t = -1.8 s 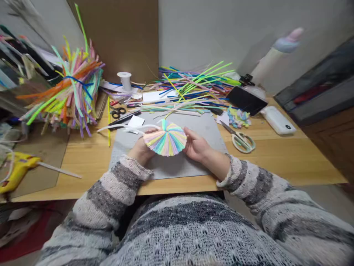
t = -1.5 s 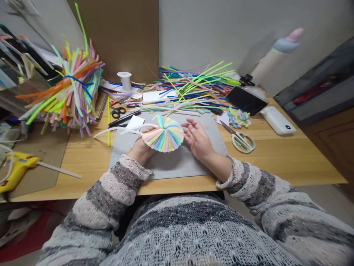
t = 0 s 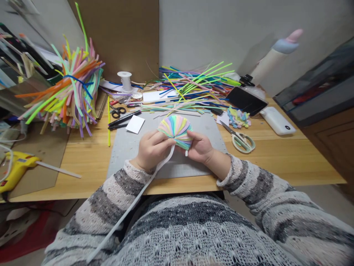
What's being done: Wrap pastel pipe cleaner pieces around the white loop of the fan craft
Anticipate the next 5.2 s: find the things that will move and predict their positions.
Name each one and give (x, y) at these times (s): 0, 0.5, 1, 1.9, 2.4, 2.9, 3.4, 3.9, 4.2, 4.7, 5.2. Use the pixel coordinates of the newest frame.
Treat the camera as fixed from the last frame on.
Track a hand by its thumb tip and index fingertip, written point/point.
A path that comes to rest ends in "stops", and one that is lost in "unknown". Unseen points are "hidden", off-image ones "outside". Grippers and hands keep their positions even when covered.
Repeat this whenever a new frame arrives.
pastel pipe cleaner fan with white stems: (175, 132) (173, 131) (166, 129) (173, 138) (173, 139) (170, 129) (170, 142) (168, 139) (172, 130) (165, 139) (163, 138)
left hand: (173, 144)/(176, 144) (163, 128)/(162, 130) (161, 126)/(160, 129) (170, 134)/(167, 127) (166, 132)/(165, 128) (158, 129)/(158, 123) (170, 134)/(168, 132) (166, 129)/(166, 130) (171, 132)/(172, 127) (160, 136)/(149, 121) (174, 159)/(176, 141)
right hand: (185, 131)/(175, 133) (190, 124)/(178, 130) (189, 127)/(185, 128) (177, 134)/(174, 130) (178, 133)/(175, 134) (179, 135)/(177, 125) (174, 140)/(171, 140) (175, 137)/(171, 138) (180, 130)/(178, 130) (182, 142)/(181, 143) (184, 147)/(185, 151)

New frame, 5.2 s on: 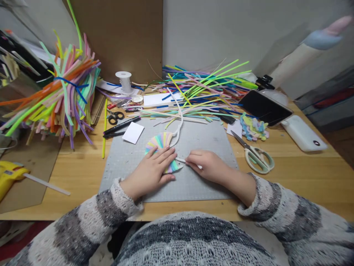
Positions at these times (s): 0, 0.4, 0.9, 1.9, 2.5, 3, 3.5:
pastel pipe cleaner fan with white stems: (164, 151) (164, 151) (164, 152) (167, 155) (168, 157) stops
right hand: (188, 163)/(188, 167) (194, 164)/(194, 171) (204, 164)/(201, 169) (201, 143)/(193, 141) (171, 141)/(169, 139) (173, 146)/(170, 149) (175, 156)/(173, 158)

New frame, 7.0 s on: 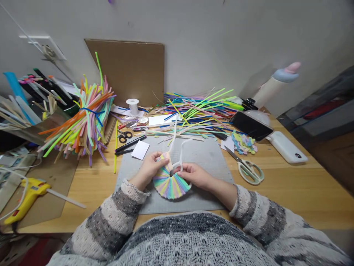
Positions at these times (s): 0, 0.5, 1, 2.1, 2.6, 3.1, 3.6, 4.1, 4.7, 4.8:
pastel pipe cleaner fan with white stems: (170, 180) (175, 175) (173, 172) (173, 173) (174, 172) (176, 173) (176, 174) (176, 174) (177, 176) (177, 181)
left hand: (170, 158)/(165, 157) (186, 195)/(184, 173) (185, 201)/(188, 177) (184, 200)/(188, 180) (183, 200)/(188, 180) (184, 201)/(187, 180) (184, 201)/(187, 181) (184, 200)/(186, 180) (181, 186)/(185, 177) (170, 170)/(179, 169)
right hand: (176, 174)/(174, 174) (182, 168)/(185, 172) (189, 160)/(188, 171) (197, 161)/(201, 173) (186, 165)/(180, 162) (181, 167)/(180, 168) (182, 171)/(182, 171) (181, 170)/(181, 171) (195, 165)/(197, 165) (195, 165)/(195, 163)

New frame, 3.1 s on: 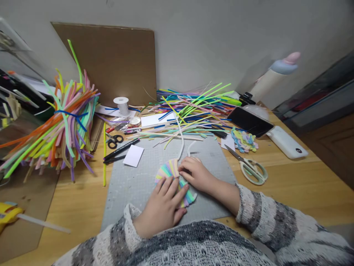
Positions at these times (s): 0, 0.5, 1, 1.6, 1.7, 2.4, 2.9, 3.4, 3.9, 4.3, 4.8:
pastel pipe cleaner fan with white stems: (175, 180) (175, 180) (175, 180) (177, 185) (177, 192) (174, 191) (175, 189) (168, 199) (164, 203) (165, 204) (163, 206)
left hand: (186, 211)/(188, 186) (186, 212)/(188, 187) (186, 211)/(187, 187) (182, 198)/(186, 185) (169, 179)/(179, 177) (165, 172)/(168, 168) (173, 172)/(170, 161) (175, 170)/(175, 169) (172, 173)/(171, 170) (172, 171)/(170, 170) (173, 174)/(171, 173)
right hand: (180, 173)/(180, 173) (181, 176)/(181, 177) (180, 175)/(181, 177) (196, 169)/(197, 168) (195, 169)/(195, 167) (196, 160)/(193, 160) (184, 158)/(182, 159) (187, 162)/(188, 163) (188, 168)/(182, 164) (174, 170)/(175, 171) (175, 171)/(175, 170)

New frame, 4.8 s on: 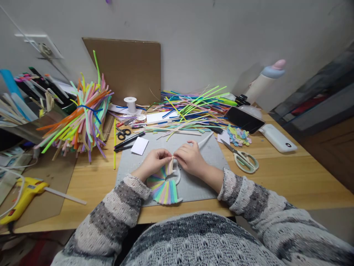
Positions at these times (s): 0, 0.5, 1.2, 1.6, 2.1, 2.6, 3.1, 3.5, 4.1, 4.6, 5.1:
pastel pipe cleaner fan with white stems: (164, 185) (164, 184) (165, 182) (167, 179) stops
left hand: (174, 159)/(172, 159) (174, 159)/(171, 161) (173, 155)/(169, 157) (171, 152)/(167, 153) (171, 152)/(167, 154) (170, 151)/(167, 152) stops
right hand: (175, 156)/(175, 157) (174, 156)/(174, 157) (176, 156)/(177, 157) (176, 164)/(180, 167) (177, 156)/(177, 156) (169, 159)/(172, 165) (168, 163)/(171, 167) (176, 162)/(175, 163) (197, 156)/(193, 157) (195, 158)/(192, 154) (179, 149)/(176, 153)

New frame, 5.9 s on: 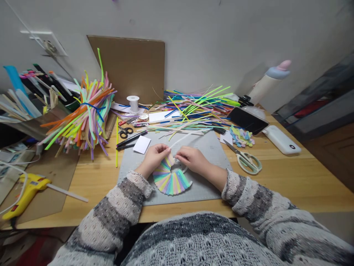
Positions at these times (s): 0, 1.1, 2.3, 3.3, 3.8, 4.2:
right hand: (176, 157)/(177, 159) (177, 158)/(177, 160) (178, 163)/(175, 164) (191, 161)/(189, 161) (192, 170)/(192, 173) (193, 179)/(194, 182)

